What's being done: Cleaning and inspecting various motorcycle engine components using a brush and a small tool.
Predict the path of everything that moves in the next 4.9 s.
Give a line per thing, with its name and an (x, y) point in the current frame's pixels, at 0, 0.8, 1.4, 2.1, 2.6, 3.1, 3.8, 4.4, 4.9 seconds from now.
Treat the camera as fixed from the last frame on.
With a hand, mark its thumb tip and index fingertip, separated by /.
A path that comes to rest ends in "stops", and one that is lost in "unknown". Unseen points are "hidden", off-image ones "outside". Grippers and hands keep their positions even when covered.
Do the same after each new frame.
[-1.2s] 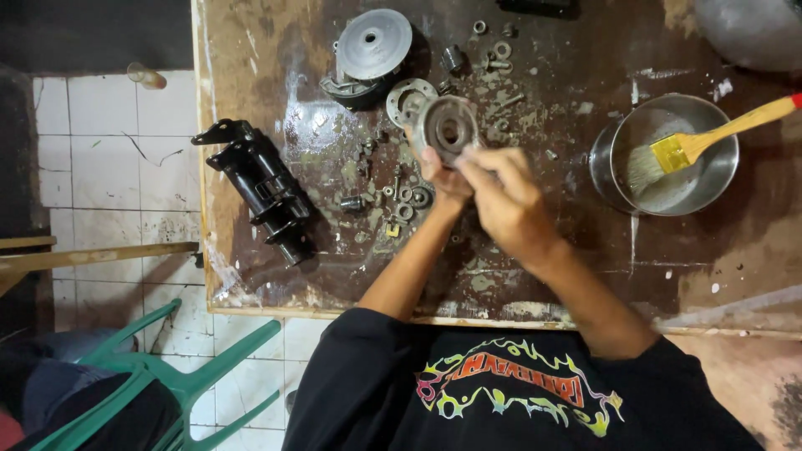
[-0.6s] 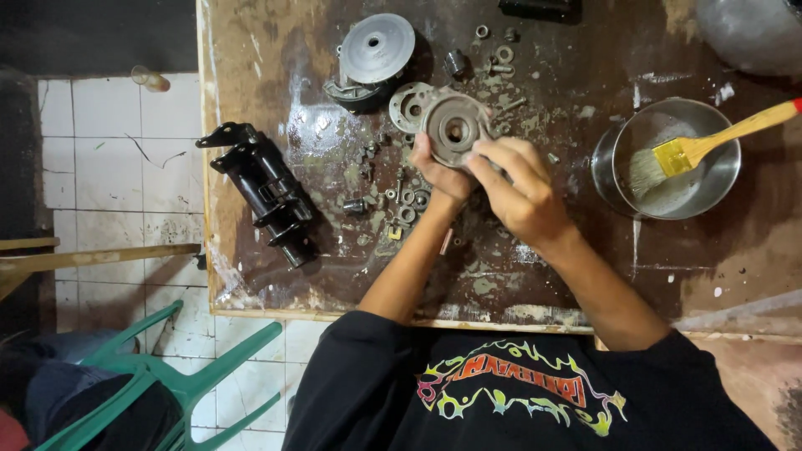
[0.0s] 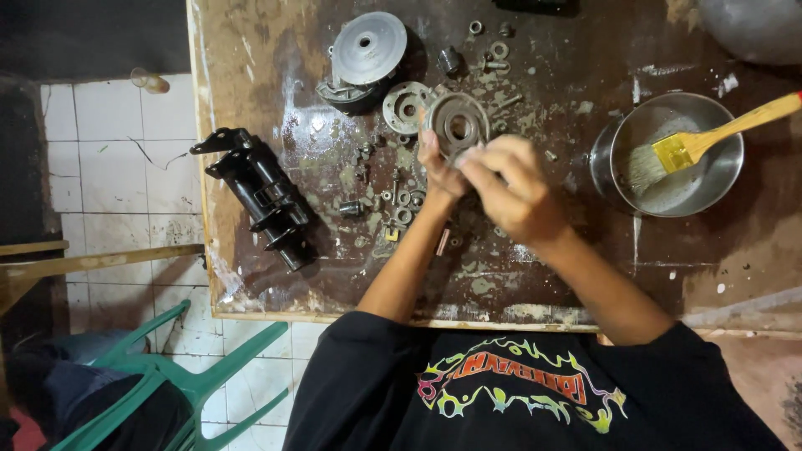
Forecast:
round gray metal housing cover: (457, 128) (468, 121) (463, 132) (483, 138) (485, 139) (478, 130) (493, 134) (496, 143) (497, 144)
small gray scraping tool: (466, 157) hidden hidden (484, 122) (490, 121) (538, 91) (530, 124) (542, 146) (544, 146)
left hand: (425, 136)/(449, 105) (426, 114)/(466, 97) (439, 116)/(480, 96) (451, 110)/(491, 98) (458, 122)/(492, 108) (436, 104)/(499, 108) (487, 113)/(501, 100) (517, 165)/(500, 113) (520, 162)/(505, 118)
right hand: (473, 164)/(464, 155) (465, 152)/(460, 143) (492, 130)/(472, 109) (503, 127)/(495, 117) (502, 127)/(495, 113) (543, 115)/(546, 100) (528, 131)/(531, 126) (522, 135)/(533, 137) (517, 134)/(537, 148)

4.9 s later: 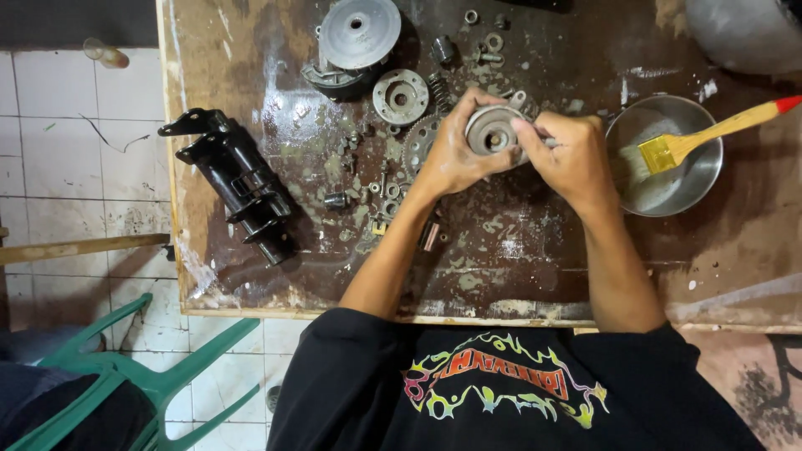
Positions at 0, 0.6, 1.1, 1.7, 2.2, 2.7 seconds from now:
round gray metal housing cover: (495, 134) (495, 138) (507, 142) (508, 148) (514, 149) (518, 156)
left hand: (517, 153)/(504, 107) (516, 156)/(511, 110) (526, 163)/(525, 114) (518, 173)/(525, 123) (519, 174)/(527, 121) (515, 182)/(533, 136)
right hand: (516, 125)/(535, 140) (519, 114)/(541, 137) (532, 115)/(551, 135) (517, 130)/(541, 147) (520, 133)/(547, 149) (503, 162)/(553, 151)

